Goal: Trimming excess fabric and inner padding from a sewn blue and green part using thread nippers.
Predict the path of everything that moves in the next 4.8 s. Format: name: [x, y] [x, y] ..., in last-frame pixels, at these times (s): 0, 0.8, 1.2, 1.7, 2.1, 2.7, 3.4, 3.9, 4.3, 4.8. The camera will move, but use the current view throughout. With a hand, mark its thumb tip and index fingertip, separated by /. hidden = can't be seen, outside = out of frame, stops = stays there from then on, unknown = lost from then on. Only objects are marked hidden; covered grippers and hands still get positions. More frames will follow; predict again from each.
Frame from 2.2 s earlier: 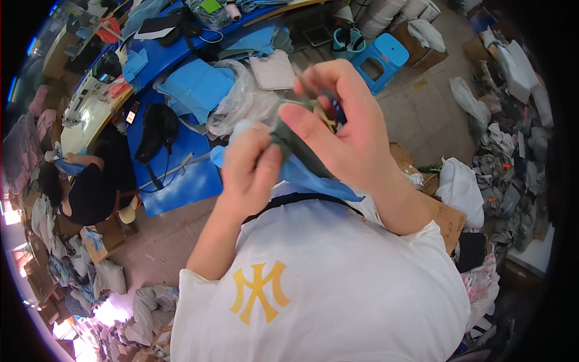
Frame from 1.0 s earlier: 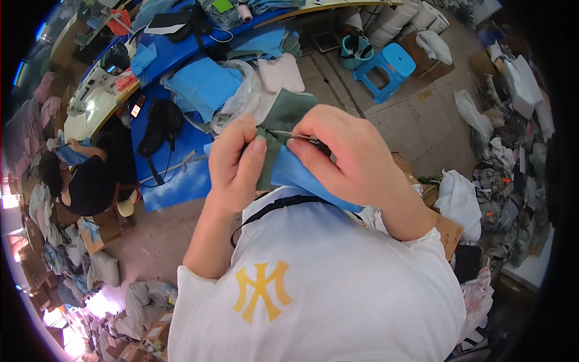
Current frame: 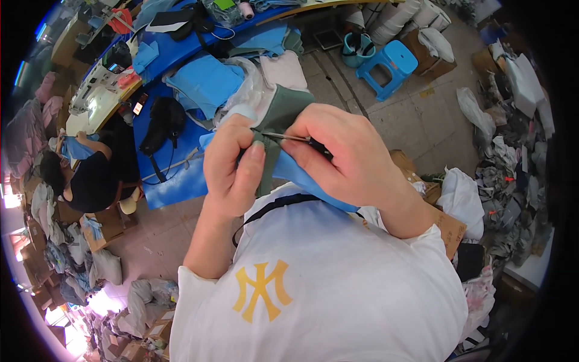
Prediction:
blue and green sewn fabric part: [280, 152] [271, 160] [274, 160] [274, 159] [273, 158] [282, 155] [292, 148] [284, 143] [290, 151] [295, 160]
thread nippers: [302, 139] [289, 150] [292, 149] [296, 148] [296, 148] [365, 124] [327, 103] [328, 136] [315, 137] [319, 143]
left hand: [259, 148]/[253, 150] [245, 155]/[245, 160] [254, 162]/[245, 163] [250, 161]/[242, 161] [255, 161]/[247, 160] [245, 153]/[243, 157] [273, 151]/[273, 145] [267, 140]/[258, 144] [279, 144]/[266, 144] [286, 153]/[270, 151]
right hand: [293, 149]/[302, 143] [286, 152]/[287, 145] [287, 154]/[289, 148] [289, 154]/[288, 145] [289, 153]/[289, 147] [359, 90]/[372, 68] [286, 111]/[297, 60] [308, 126]/[319, 118] [305, 144]/[311, 139] [306, 148]/[313, 143]

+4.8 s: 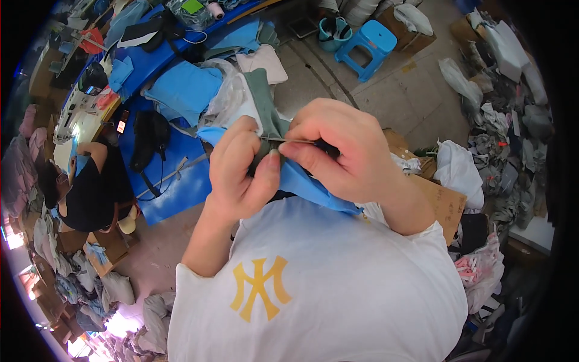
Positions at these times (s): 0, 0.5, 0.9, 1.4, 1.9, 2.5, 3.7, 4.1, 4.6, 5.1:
blue and green sewn fabric part: [284, 163] [290, 148] [300, 148] [294, 159] [279, 160] [282, 169] [287, 162] [285, 165] [299, 173] [296, 142]
thread nippers: [306, 142] [348, 94] [336, 80] [328, 94] [302, 143] [323, 147] [332, 117] [303, 138] [366, 89] [330, 83]
left hand: [274, 157]/[257, 157] [269, 148]/[258, 150] [280, 160]/[278, 155] [275, 148]/[272, 143] [261, 152]/[246, 162] [262, 157]/[247, 162] [259, 149]/[262, 151] [260, 154]/[257, 158] [264, 153]/[262, 163] [280, 168]/[272, 166]
right hand: [294, 149]/[300, 143] [313, 113]/[330, 67] [295, 92]/[315, 53] [287, 112]/[304, 70] [295, 150]/[294, 143] [297, 149]/[303, 139] [298, 122]/[307, 109] [291, 149]/[296, 141] [339, 90]/[342, 73] [290, 93]/[306, 68]

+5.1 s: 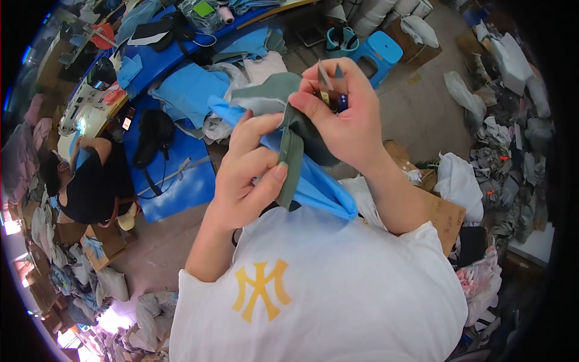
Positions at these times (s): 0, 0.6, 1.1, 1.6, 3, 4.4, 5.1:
blue and green sewn fabric part: [297, 147] [291, 161] [284, 161] [284, 161] [242, 150] [386, 190] [413, 203]
thread nippers: [333, 91] [333, 132] [306, 136] [306, 137] [259, 122] [403, 183] [439, 193]
left hand: [281, 171]/[273, 169] [260, 148]/[256, 151] [259, 149]/[253, 151] [261, 150]/[256, 153] [245, 155]/[233, 148] [382, 179]/[375, 179] [411, 194]/[411, 191]
right hand: [293, 99]/[309, 75] [304, 129]/[313, 120] [295, 146]/[303, 138] [293, 144]/[301, 136] [234, 135]/[231, 105] [400, 190]/[404, 186] [436, 200]/[440, 195]

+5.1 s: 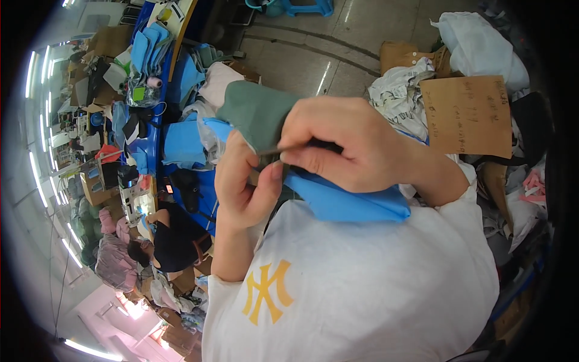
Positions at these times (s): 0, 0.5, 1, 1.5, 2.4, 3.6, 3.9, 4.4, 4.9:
blue and green sewn fabric part: [291, 170] [298, 163] [277, 160] [274, 173] [270, 176] [280, 167] [280, 167] [279, 156] [281, 159]
thread nippers: [299, 146] [300, 106] [262, 92] [277, 125] [257, 148] [268, 100] [260, 119] [257, 99] [270, 100]
left hand: [278, 164]/[265, 166] [276, 164]/[264, 168] [255, 155]/[252, 153] [238, 160]/[234, 165] [237, 160]/[234, 167] [253, 153]/[246, 157] [255, 160]/[249, 162] [252, 149]/[253, 146] [252, 152]/[251, 144]
right hand: [300, 158]/[300, 148] [278, 144]/[257, 102] [233, 127]/[232, 91] [256, 130]/[260, 115] [269, 153]/[270, 145] [254, 136]/[242, 107] [248, 143]/[228, 117] [237, 127]/[235, 99] [249, 122]/[254, 108]

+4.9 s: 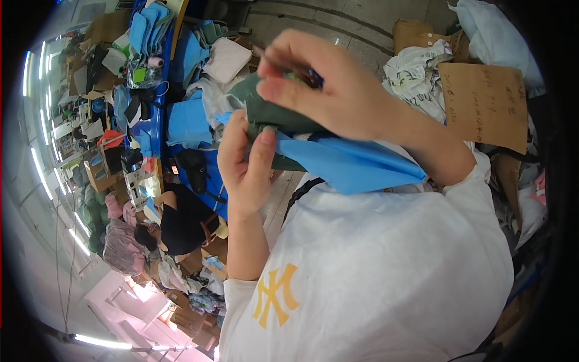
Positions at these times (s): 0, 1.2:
thread nippers: [294, 71] [327, 74]
left hand: [269, 132]/[268, 123] [281, 150]/[274, 151]
right hand: [268, 96]/[274, 79] [292, 93]/[292, 78]

